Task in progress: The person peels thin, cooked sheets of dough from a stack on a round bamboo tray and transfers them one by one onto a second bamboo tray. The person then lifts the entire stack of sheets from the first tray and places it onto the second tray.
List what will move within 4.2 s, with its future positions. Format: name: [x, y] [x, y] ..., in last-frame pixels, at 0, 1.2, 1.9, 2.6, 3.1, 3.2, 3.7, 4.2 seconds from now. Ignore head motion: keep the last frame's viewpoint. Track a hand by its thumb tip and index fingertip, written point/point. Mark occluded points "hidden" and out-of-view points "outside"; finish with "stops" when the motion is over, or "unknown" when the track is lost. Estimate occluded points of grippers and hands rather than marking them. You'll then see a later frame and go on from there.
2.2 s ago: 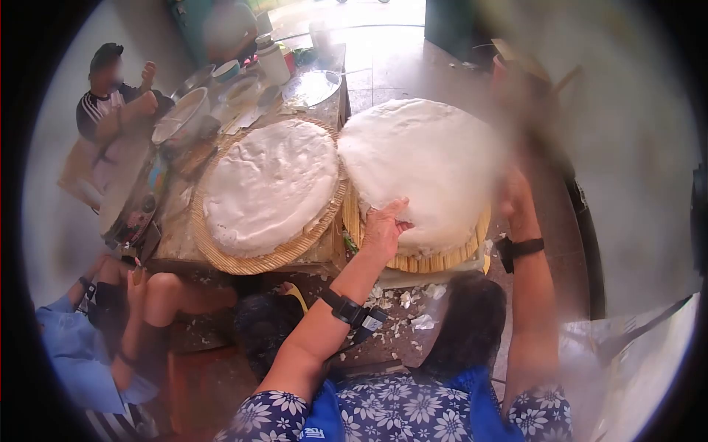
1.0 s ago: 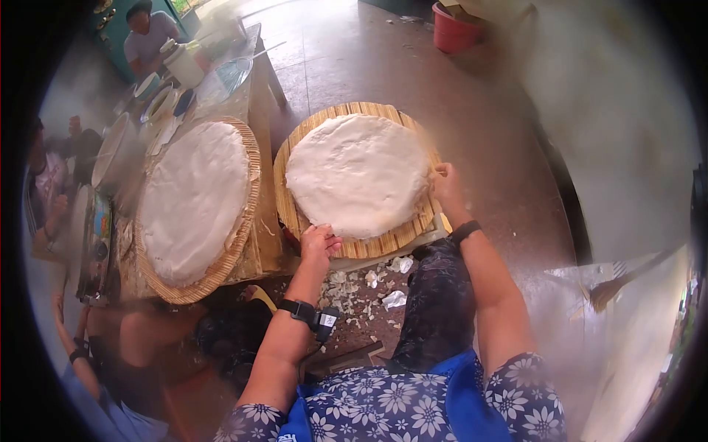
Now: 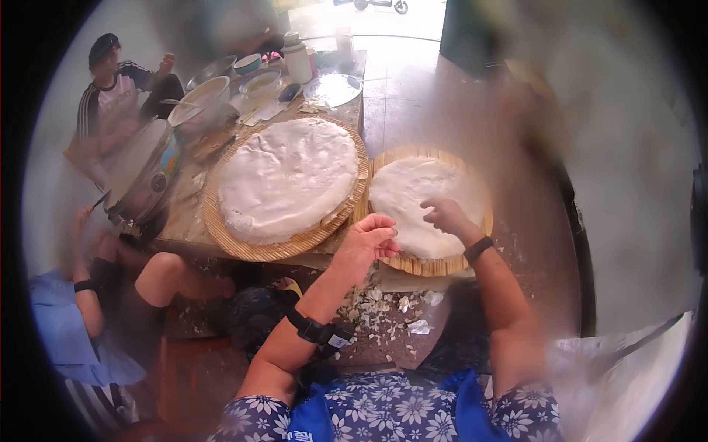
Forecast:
thin round white dough sheet: [288, 179] [288, 179] [299, 167] [303, 170] [409, 171] [423, 183] [427, 208] [428, 208]
left hand: [388, 229]/[390, 224] [211, 221]/[210, 216] [242, 213]/[243, 209] [275, 222]/[282, 216] [370, 214]/[381, 209] [386, 217]/[391, 212] [395, 228]/[394, 226] [388, 229]/[386, 226]
right hand: [427, 220]/[425, 211] [338, 198]/[337, 199] [363, 187]/[365, 184] [358, 152]/[357, 149] [477, 146]/[475, 145] [492, 170]/[491, 168] [478, 214]/[477, 209] [479, 221]/[481, 218]

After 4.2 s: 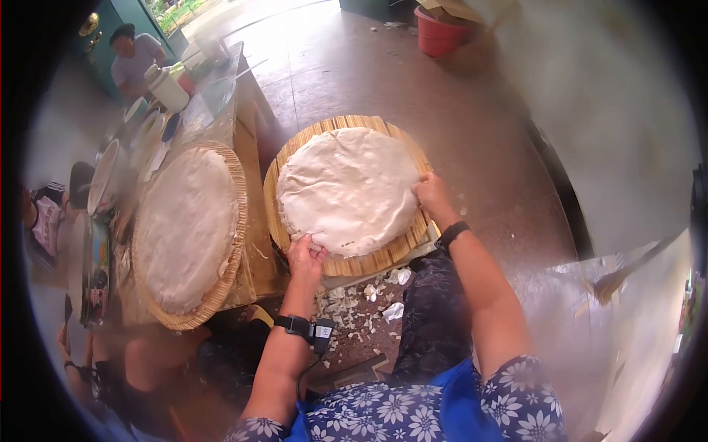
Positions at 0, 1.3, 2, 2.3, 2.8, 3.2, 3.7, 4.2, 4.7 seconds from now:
left hand: [308, 235]/[307, 231] [308, 270]/[307, 260] [156, 287]/[153, 276] [139, 300]/[133, 292] [140, 305]/[137, 297] [135, 308]/[134, 303] [136, 301]/[135, 293] [135, 297]/[135, 292] [146, 299]/[142, 293]
right hand: [413, 187]/[416, 181] [385, 208]/[383, 195] [238, 234]/[239, 233] [223, 220]/[224, 218] [206, 221]/[211, 215] [204, 225]/[206, 219] [217, 213]/[221, 209] [220, 221]/[220, 214] [215, 226]/[214, 218]

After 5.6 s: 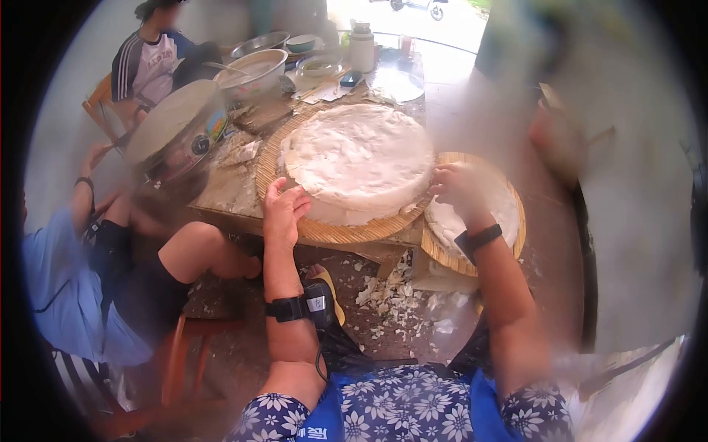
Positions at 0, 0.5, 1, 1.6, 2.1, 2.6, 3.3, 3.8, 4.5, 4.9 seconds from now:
thin round white dough sheet: [358, 157] [362, 149] [384, 145] [484, 201] [476, 210] stops
left hand: [296, 186]/[288, 179] [330, 176]/[323, 170] [358, 181]/[343, 167] [462, 223]/[457, 218] [445, 235]/[443, 236] [448, 236]/[445, 236] [450, 242]/[446, 240] [376, 191]/[372, 182] [276, 199]/[270, 194] [277, 197]/[271, 191]
right hand: [439, 172]/[434, 169] [443, 167]/[437, 173] [452, 139]/[450, 130] [527, 216]/[525, 211] [512, 235]/[511, 232] [511, 236]/[511, 235] [513, 229]/[514, 229] [454, 185]/[448, 182] [429, 180]/[424, 174] [416, 173]/[410, 170]

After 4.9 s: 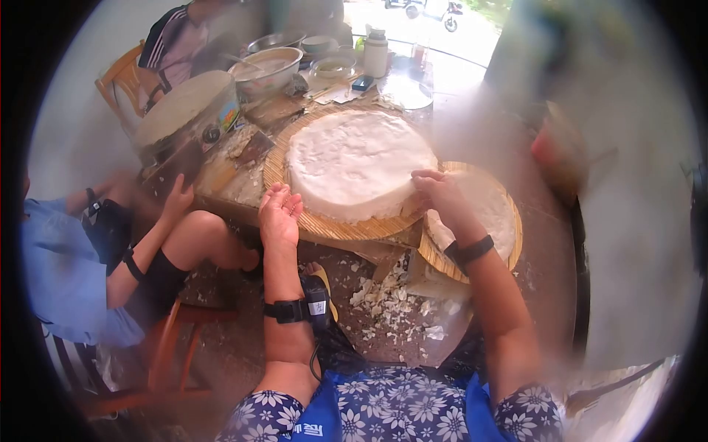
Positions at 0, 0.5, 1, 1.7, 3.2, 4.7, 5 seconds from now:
thin round white dough sheet: [362, 162] [374, 159] [461, 162] [471, 220] stops
thin round white dough sheet: hidden hidden [336, 165] [336, 165] [336, 165] [361, 163] [363, 162]
left hand: [284, 189]/[278, 184] [304, 189]/[305, 187] [419, 185]/[413, 173] [440, 241]/[437, 230] [439, 249]/[427, 238] [289, 191]/[280, 186] [295, 187]/[293, 184]
right hand: [419, 177]/[413, 174] [439, 172]/[444, 163] [535, 172]/[538, 160] [510, 250]/[510, 245] [516, 248]/[516, 244] [436, 178]/[432, 174] [441, 183]/[437, 179]

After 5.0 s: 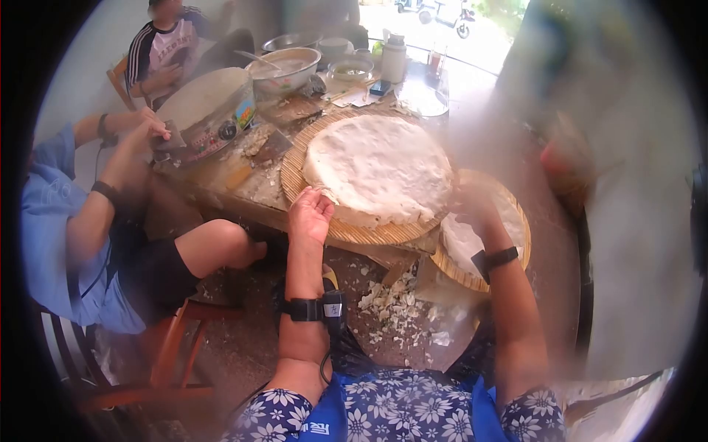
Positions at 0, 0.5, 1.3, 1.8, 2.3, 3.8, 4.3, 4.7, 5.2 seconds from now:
thin round white dough sheet: [378, 167] [379, 160] [379, 158] [394, 158] [500, 176] [486, 229] stops
left hand: [315, 189]/[313, 186] [339, 175]/[333, 169] [334, 181]/[329, 174] [350, 181]/[341, 172] [464, 184]/[455, 166] [454, 237]/[440, 223] [443, 242]/[428, 227] [479, 248]/[476, 234] [321, 187]/[306, 180]
right hand: [459, 192]/[455, 188] [465, 210]/[459, 207] [450, 174]/[445, 173] [467, 166]/[470, 153] [559, 192]/[561, 179] [522, 257]/[528, 253] [526, 256]/[529, 251] [530, 231]/[527, 229] [483, 206]/[477, 200]

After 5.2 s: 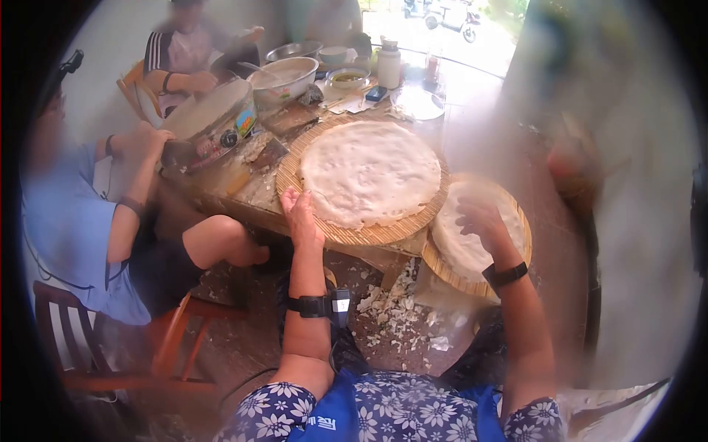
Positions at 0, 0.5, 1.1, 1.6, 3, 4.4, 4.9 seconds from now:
thin round white dough sheet: [371, 173] [371, 173] [371, 174] [369, 175] [505, 181] [475, 232] [478, 232]
left hand: [308, 190]/[295, 184] [300, 189]/[289, 183] [297, 180]/[290, 174] [296, 180]/[291, 174] [467, 215]/[473, 214] [446, 249]/[441, 246] [451, 245]/[448, 243]
right hand: [467, 206]/[461, 201] [442, 188]/[438, 185] [443, 177]/[440, 180] [430, 168]/[429, 169] [564, 184]/[561, 173] [518, 264]/[519, 265] [522, 261]/[524, 262]

